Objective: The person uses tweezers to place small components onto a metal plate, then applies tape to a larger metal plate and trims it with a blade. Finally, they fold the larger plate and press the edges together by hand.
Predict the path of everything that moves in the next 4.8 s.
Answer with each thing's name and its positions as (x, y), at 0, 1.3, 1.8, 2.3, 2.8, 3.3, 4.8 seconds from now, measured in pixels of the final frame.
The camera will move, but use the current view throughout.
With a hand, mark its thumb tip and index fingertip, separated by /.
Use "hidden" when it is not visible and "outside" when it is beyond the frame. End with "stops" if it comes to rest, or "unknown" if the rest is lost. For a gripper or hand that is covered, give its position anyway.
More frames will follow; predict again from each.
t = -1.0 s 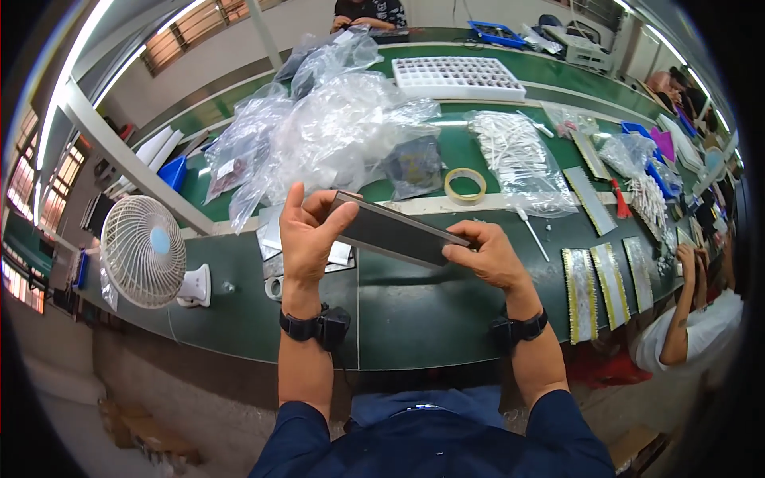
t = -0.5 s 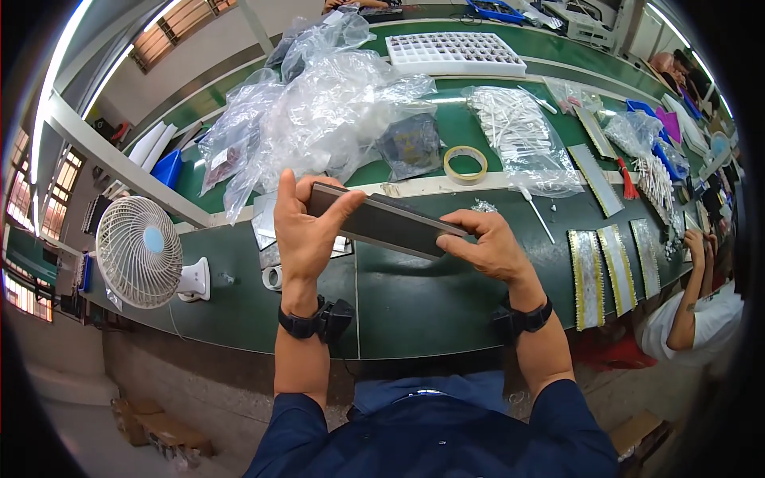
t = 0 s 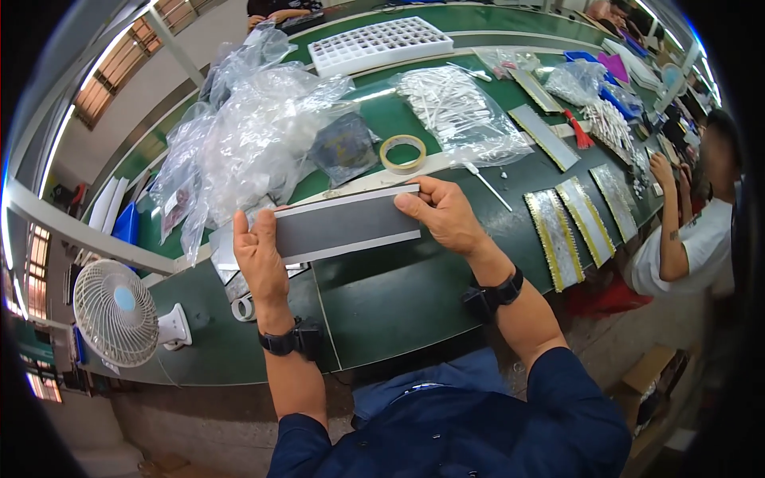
dark gray rectangular metal plate with light edges: (344, 223) (369, 225) (346, 233) (312, 201) (328, 186) (333, 177) (334, 176)
left hand: (273, 213)/(259, 201) (319, 234)/(328, 215) (318, 226)/(324, 210) (302, 154)/(301, 129) (318, 149)/(317, 119) (326, 150)/(323, 128) (330, 152)/(329, 128)
right hand: (395, 202)/(390, 194) (433, 170)/(413, 181) (342, 195)/(336, 172) (322, 146)/(313, 132) (342, 129)/(327, 124) (346, 128)/(342, 121) (347, 127)/(345, 125)

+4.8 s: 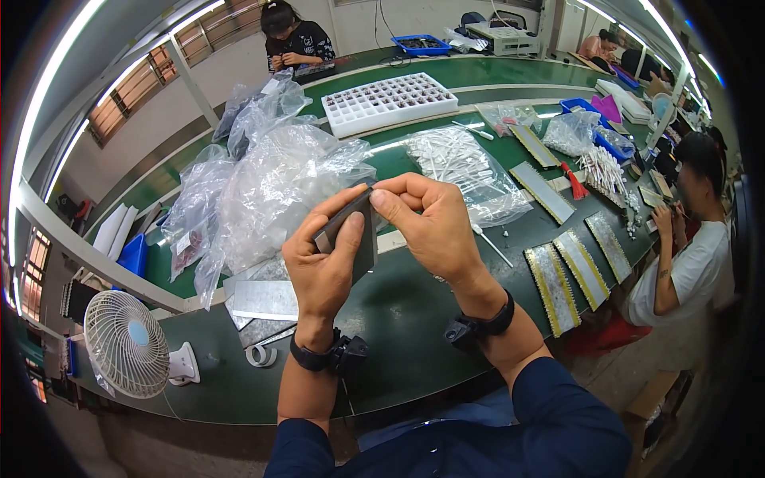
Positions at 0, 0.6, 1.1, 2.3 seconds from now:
left hand: (357, 219)/(356, 196) (359, 217)/(358, 195) (358, 218)/(357, 192) (368, 218)/(363, 235)

